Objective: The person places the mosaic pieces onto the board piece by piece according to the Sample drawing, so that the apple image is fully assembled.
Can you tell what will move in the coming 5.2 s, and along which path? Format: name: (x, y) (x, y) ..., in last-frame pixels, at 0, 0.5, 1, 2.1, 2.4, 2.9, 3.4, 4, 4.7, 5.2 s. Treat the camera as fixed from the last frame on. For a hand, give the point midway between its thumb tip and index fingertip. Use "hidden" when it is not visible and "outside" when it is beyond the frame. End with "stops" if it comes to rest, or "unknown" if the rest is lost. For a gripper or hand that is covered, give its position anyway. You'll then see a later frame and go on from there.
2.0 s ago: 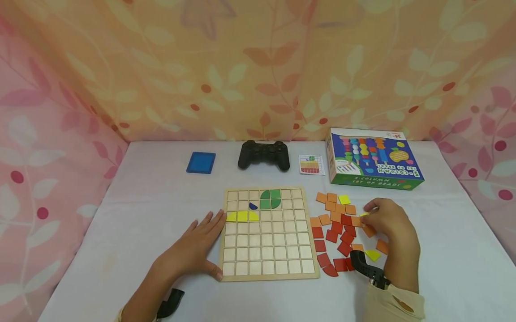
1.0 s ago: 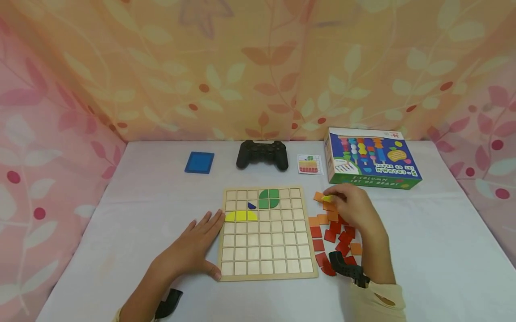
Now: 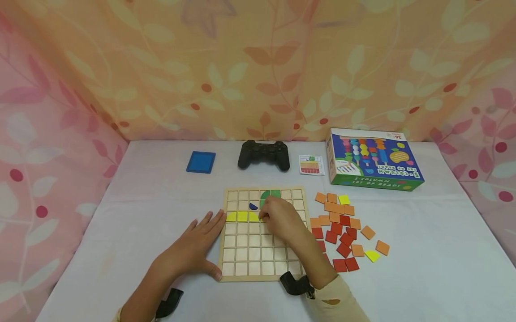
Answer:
yellow square tile: (343, 199) (344, 199) (344, 198) (319, 198) (292, 205) (274, 215) stops
yellow quarter-circle tile: (373, 256) (373, 256) (373, 256) (373, 256) (373, 256) (373, 256) (373, 256) (373, 256) (371, 245) (342, 237)
right hand: (260, 220) (308, 198) (343, 199) (322, 197) (294, 203) (273, 217) (298, 225) (368, 258) (366, 247) (342, 237)

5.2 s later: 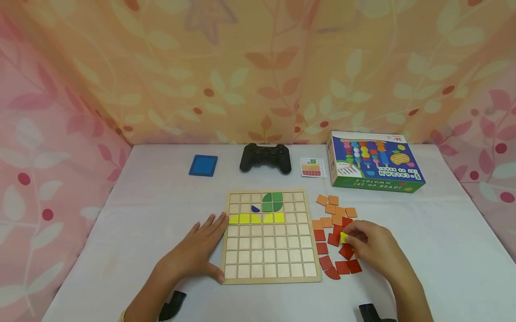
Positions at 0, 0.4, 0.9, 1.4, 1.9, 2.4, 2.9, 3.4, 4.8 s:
yellow quarter-circle tile: (344, 238) (315, 225) (292, 218) stops
orange square tile: (322, 200) (322, 200) (322, 200) (322, 200) (321, 202) (310, 203) (263, 219) hidden (233, 230)
right hand: (344, 239) (315, 224) (290, 217) (283, 229) (319, 203) (308, 204) (258, 224) (226, 233) (326, 210)

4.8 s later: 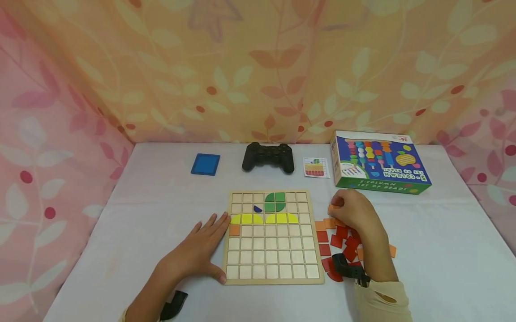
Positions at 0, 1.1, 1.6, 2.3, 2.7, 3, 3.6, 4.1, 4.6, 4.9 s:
orange square tile: (332, 209) (276, 215) (248, 229) stops
orange square tile: (339, 201) (339, 201) (339, 201) (339, 201) (339, 200) (339, 200) (332, 196) (269, 221) (255, 229) (256, 231)
right hand: (329, 211) (273, 216) (246, 229) (251, 231) (314, 200) (338, 198) (329, 195) (265, 226) (250, 233) (255, 235)

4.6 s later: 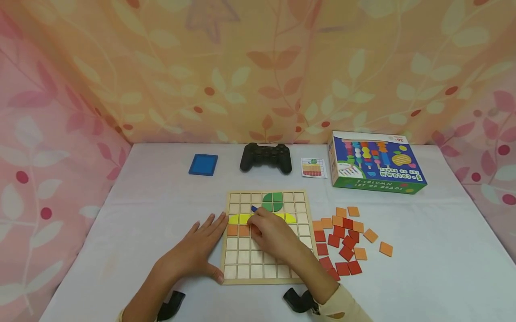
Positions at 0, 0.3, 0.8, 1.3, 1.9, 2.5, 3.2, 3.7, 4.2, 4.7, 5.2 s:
orange square tile: (341, 212) (341, 212) (340, 212) (339, 211) (294, 216) (266, 230) stops
orange square tile: (327, 223) (327, 223) (327, 223) (327, 223) (327, 223) (327, 223) (326, 223) (326, 223) (312, 223) (278, 229) (280, 230)
right hand: (248, 233) (253, 235) (322, 213) (336, 211) (293, 214) (263, 235) (303, 218) (326, 225) (312, 220) (276, 233) (301, 226)

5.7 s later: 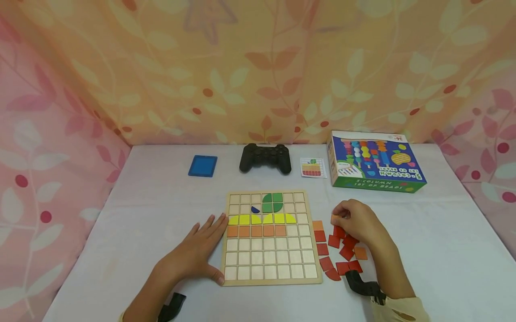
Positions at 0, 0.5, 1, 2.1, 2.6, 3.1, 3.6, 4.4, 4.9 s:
orange square tile: (336, 221) (336, 220) (300, 224) (292, 230) stops
orange square tile: (354, 211) (354, 211) (354, 211) (354, 211) (355, 214) (319, 215) (239, 245) (232, 244) (232, 244)
right hand: (332, 221) (334, 220) (297, 225) (351, 211) (354, 216) (320, 215) (240, 243) (286, 224) (320, 227)

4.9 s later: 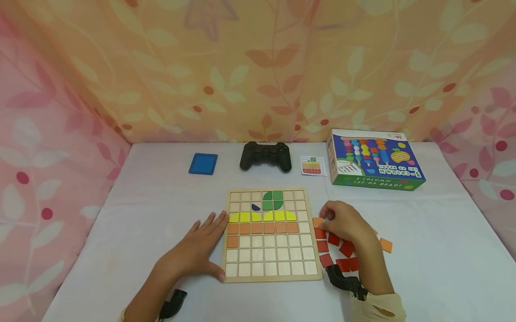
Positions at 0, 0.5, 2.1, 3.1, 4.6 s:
orange square tile: (318, 223) (313, 219) (245, 241) stops
orange square tile: hidden hidden (358, 223) (335, 221) (257, 240)
right hand: (320, 225) (314, 220) (360, 221) (338, 220) (331, 227)

